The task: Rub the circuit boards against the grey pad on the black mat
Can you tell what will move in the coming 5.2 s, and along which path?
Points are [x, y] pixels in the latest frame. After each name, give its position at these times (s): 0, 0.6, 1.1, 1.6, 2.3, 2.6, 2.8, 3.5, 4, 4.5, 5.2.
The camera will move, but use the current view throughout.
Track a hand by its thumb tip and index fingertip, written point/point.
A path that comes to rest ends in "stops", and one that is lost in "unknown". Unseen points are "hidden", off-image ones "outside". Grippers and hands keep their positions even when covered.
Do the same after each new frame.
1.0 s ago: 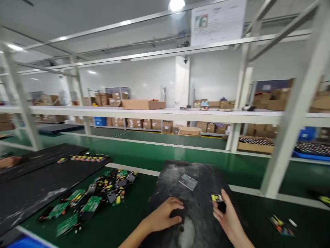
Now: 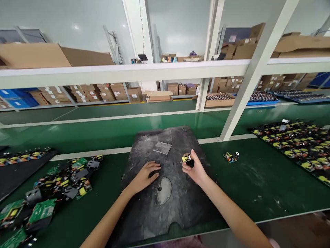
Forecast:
small circuit board with yellow transformer: [188, 160] [185, 164] [184, 166] [184, 165] [169, 191] [168, 200] [169, 186] [165, 185] [166, 186] [168, 202] [170, 194]
left hand: [159, 175]/[161, 169] [161, 179]/[164, 174] [160, 177]/[163, 172] [162, 181]/[165, 174] [163, 188]/[169, 171] [164, 189]/[170, 171] [164, 188]/[169, 171] [166, 202]/[172, 177] [167, 205]/[173, 180] stops
right hand: [191, 150]/[186, 158] [189, 152]/[183, 162] [187, 153]/[182, 164] [186, 156]/[185, 163] [164, 196]/[169, 187] [163, 204]/[168, 193] [163, 196]/[169, 186] [162, 187]/[167, 182] [161, 192]/[167, 184] [164, 207]/[168, 193] [164, 205]/[169, 191]

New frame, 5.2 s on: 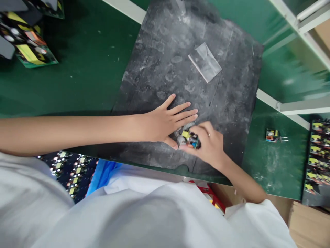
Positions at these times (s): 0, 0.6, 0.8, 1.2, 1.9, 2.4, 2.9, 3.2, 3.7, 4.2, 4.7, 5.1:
small circuit board with yellow transformer: [191, 139] [187, 139] [185, 145] [189, 138] [202, 140] [194, 131] [187, 142] [191, 150] [192, 141] [186, 146] [195, 131] [187, 144]
right hand: [179, 146]/[188, 133] [177, 147]/[188, 131] [177, 147]/[188, 131] [178, 145]/[188, 130] [189, 146]/[198, 131] [178, 143]/[188, 128] [178, 145]/[188, 129] [179, 153]/[189, 139] [180, 145]/[190, 134] [180, 143]/[189, 134] [182, 141]/[192, 132] [178, 144]/[189, 135]

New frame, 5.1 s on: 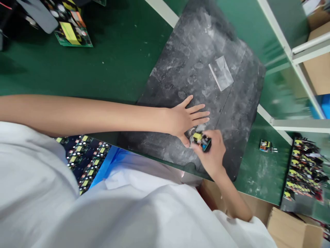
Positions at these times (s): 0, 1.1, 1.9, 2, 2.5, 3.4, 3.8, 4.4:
small circuit board with yellow transformer: [202, 141] [200, 144] [209, 134] [198, 147] [210, 130] [197, 146] [197, 146] [203, 135]

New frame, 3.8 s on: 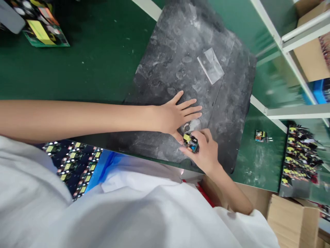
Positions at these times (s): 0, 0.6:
small circuit board with yellow transformer: [191, 142] [196, 131]

